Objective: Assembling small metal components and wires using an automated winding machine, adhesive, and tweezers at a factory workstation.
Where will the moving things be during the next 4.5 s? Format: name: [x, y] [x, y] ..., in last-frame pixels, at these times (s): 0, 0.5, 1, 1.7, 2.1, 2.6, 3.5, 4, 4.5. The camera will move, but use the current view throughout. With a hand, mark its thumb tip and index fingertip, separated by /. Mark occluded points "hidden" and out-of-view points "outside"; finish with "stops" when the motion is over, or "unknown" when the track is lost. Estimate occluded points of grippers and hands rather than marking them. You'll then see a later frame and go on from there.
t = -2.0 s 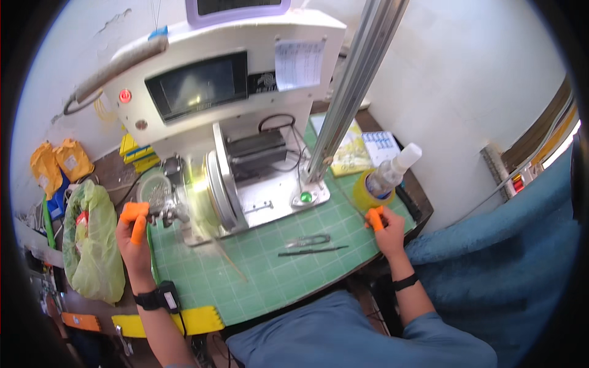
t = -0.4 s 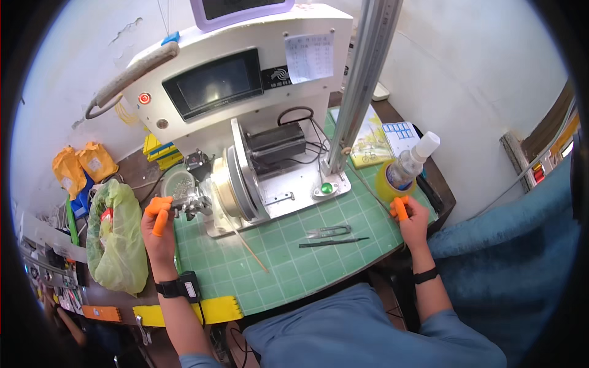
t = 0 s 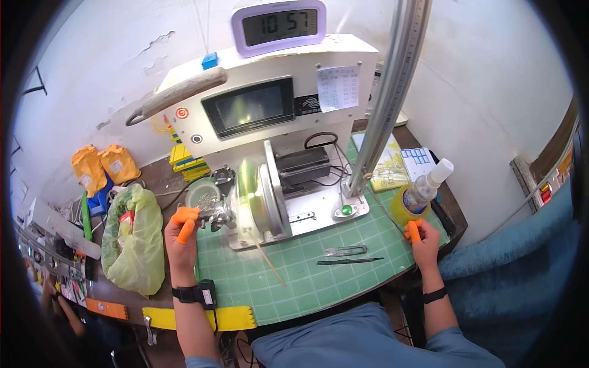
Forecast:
right hand: [410, 225]/[409, 229] [413, 223]/[411, 227] [415, 221]/[413, 224] [416, 221]/[414, 226] [416, 221]/[414, 225] [413, 223]/[410, 227] [415, 226]/[413, 227] [413, 223]/[413, 221] [359, 255]/[350, 242]

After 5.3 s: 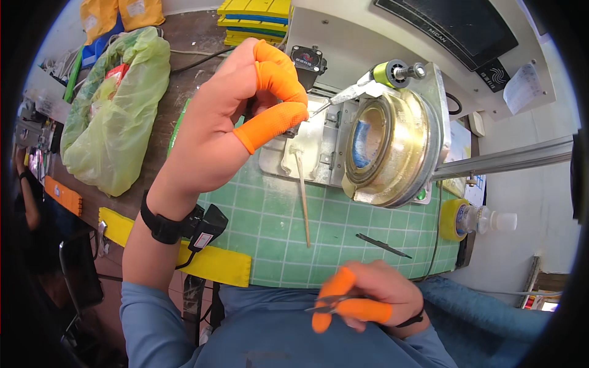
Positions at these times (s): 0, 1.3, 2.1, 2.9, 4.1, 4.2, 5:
grey metal thread snips: [336, 302] [319, 161] [402, 247] [403, 241] stops
left hand: [291, 119]/[288, 113] [282, 119]/[282, 104] [162, 160]/[162, 153] [92, 205]/[84, 181] [260, 133]/[283, 89] [261, 134]/[284, 89] [286, 127]/[288, 111]
right hand: [337, 302]/[326, 290] [335, 160]/[298, 180] [389, 248]/[393, 240] [342, 262]/[343, 237] [312, 126]/[310, 121] [312, 126]/[309, 122] [297, 136]/[307, 112]

